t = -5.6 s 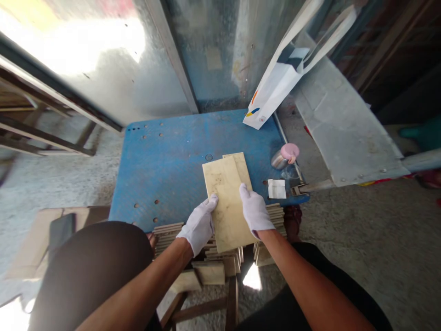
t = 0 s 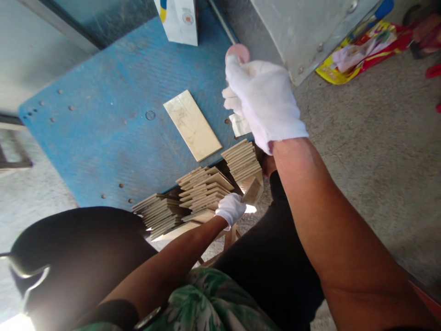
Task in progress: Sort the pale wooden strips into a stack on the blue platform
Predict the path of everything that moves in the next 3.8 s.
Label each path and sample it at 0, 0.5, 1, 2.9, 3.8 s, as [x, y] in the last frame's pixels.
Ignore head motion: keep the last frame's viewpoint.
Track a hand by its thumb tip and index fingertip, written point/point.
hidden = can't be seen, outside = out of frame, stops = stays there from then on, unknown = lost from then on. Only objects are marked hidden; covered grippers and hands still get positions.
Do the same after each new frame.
pale wooden strip: [252, 191] [259, 189] [251, 188] [186, 124] [177, 115]
left hand: [247, 206]/[243, 205] [258, 200]/[259, 193] [254, 193]/[254, 190] [164, 101]/[169, 111] [197, 152]/[192, 155]

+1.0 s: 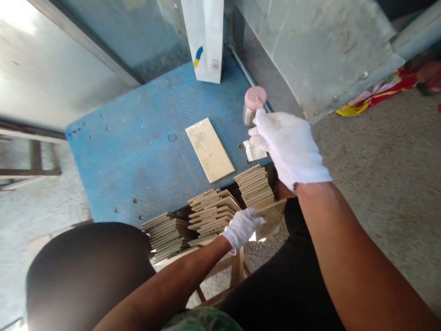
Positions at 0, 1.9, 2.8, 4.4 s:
pale wooden strip: [269, 219] [205, 147] [203, 143] [220, 149]
left hand: [267, 220]/[266, 216] [187, 125]/[189, 133] [211, 173]/[207, 174] [248, 218]/[253, 201]
right hand: [256, 107]/[251, 123] [233, 110]/[235, 126] [237, 101]/[238, 119] [262, 94]/[255, 115]

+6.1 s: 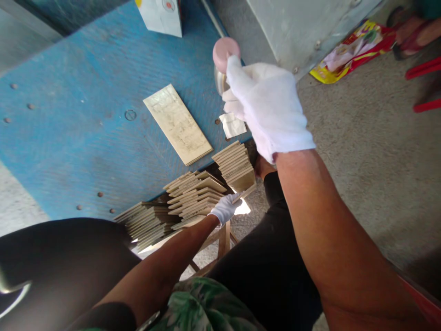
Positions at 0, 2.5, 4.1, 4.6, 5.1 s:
right hand: [225, 56]/[225, 92] [197, 64]/[202, 90] unknown

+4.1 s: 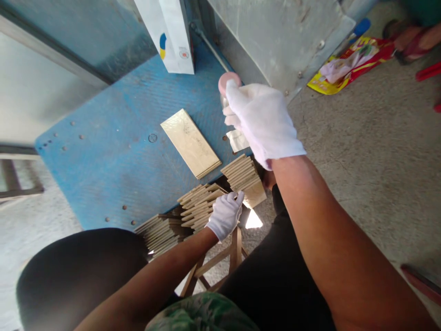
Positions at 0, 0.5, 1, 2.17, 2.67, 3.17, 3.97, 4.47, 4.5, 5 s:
pale wooden strip: hidden hidden hidden [259, 201] [218, 214] [142, 203] [133, 206] [186, 146] [186, 145] [186, 141]
left hand: [240, 206]/[241, 193] [241, 204]/[243, 191] [246, 207]/[243, 190] [258, 207]/[258, 203] [202, 200]/[205, 208] [82, 191]/[114, 201] [53, 206]/[110, 187] [171, 246]/[176, 235] [172, 248]/[178, 237] [183, 245]/[192, 235]

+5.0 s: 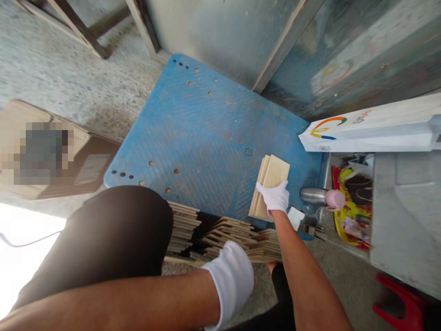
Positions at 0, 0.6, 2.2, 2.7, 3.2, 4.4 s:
pale wooden strip: hidden hidden hidden hidden [260, 265] [267, 275]
left hand: [236, 280]/[240, 273] [232, 282]/[238, 267] [231, 287]/[239, 274] [235, 277]/[233, 276] [228, 290]/[232, 281] [240, 295]/[240, 294]
right hand: [258, 183]/[285, 182] [256, 182]/[284, 179] [263, 180]/[289, 179] [299, 229]/[308, 230] [261, 249]/[295, 253] [278, 263]/[318, 265]

